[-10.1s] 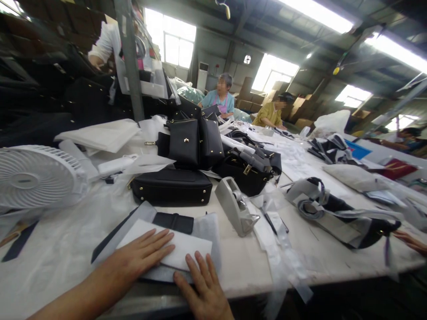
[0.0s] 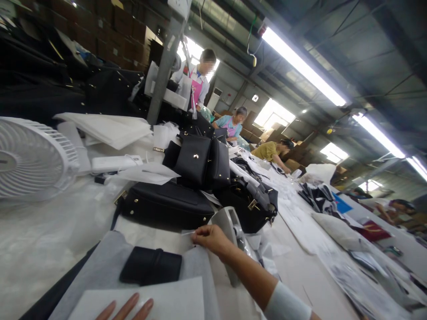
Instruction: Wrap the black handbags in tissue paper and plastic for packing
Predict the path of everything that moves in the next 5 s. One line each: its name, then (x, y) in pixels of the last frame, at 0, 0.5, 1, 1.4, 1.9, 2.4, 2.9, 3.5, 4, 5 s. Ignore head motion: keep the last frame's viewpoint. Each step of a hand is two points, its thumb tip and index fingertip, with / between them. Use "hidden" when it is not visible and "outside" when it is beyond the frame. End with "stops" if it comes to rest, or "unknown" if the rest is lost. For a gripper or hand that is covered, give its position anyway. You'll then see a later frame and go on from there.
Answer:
translucent wrapping strip: (189, 235) (188, 232) (191, 264) (191, 273) (196, 275) (195, 293) (186, 293) (184, 301) (185, 318) outside
right hand: (188, 237)/(192, 241) (181, 242)/(187, 237) (187, 281)/(178, 277) (186, 307)/(173, 296) (206, 290)/(198, 278) outside (193, 287)/(190, 267) (188, 287)/(189, 270) (190, 291)/(185, 266) outside

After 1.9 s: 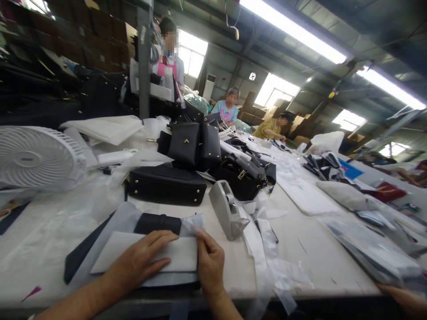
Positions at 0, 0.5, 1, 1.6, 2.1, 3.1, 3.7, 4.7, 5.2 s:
translucent wrapping strip: (190, 228) (190, 239) (186, 242) (184, 247) (185, 256) (179, 313) outside outside (176, 260)
left hand: (165, 252)/(176, 237) (165, 251)/(185, 242) (157, 254)/(187, 246) (166, 257)/(187, 253) (163, 263)/(184, 263) (166, 287)/(184, 263) (165, 284)/(182, 271) (164, 289)/(180, 283) (166, 284)/(172, 291)
right hand: (198, 236)/(192, 230) (188, 261)/(176, 255) (190, 238)/(188, 226) (187, 238)/(187, 228) (187, 240)/(183, 225) outside/(183, 315) outside outside (177, 256)/(172, 259)

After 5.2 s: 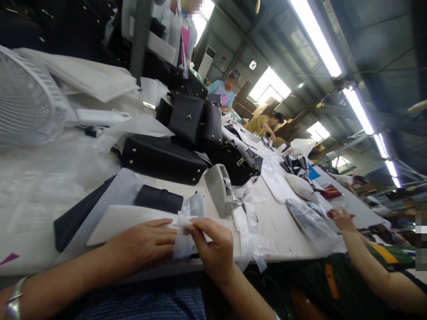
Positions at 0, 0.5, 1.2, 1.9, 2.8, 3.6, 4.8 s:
translucent wrapping strip: (185, 231) (191, 223) (181, 229) (186, 222) (182, 264) (180, 257) (175, 276)
left hand: (172, 251)/(177, 257) (176, 252)/(177, 253) (176, 252)/(177, 258) (171, 249)/(177, 252) (162, 252)/(182, 255) (169, 254)/(183, 248) (160, 254)/(179, 260)
right hand: (191, 227)/(186, 229) (203, 207)/(196, 210) (194, 220)/(180, 212) (190, 203)/(188, 207) unknown

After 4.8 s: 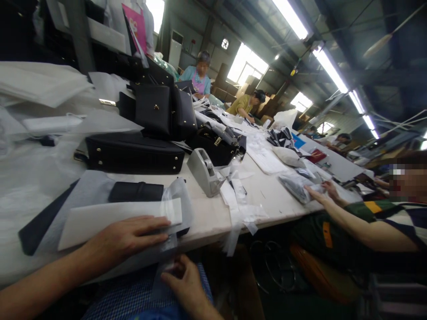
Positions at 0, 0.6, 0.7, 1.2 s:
translucent wrapping strip: (167, 255) (163, 270) (163, 271) (166, 250)
left hand: (146, 239)/(165, 239) (152, 243)/(168, 244) stops
right hand: (160, 276)/(166, 263) (168, 308)/(163, 300) (172, 298)/(162, 292) (168, 251)/(161, 257)

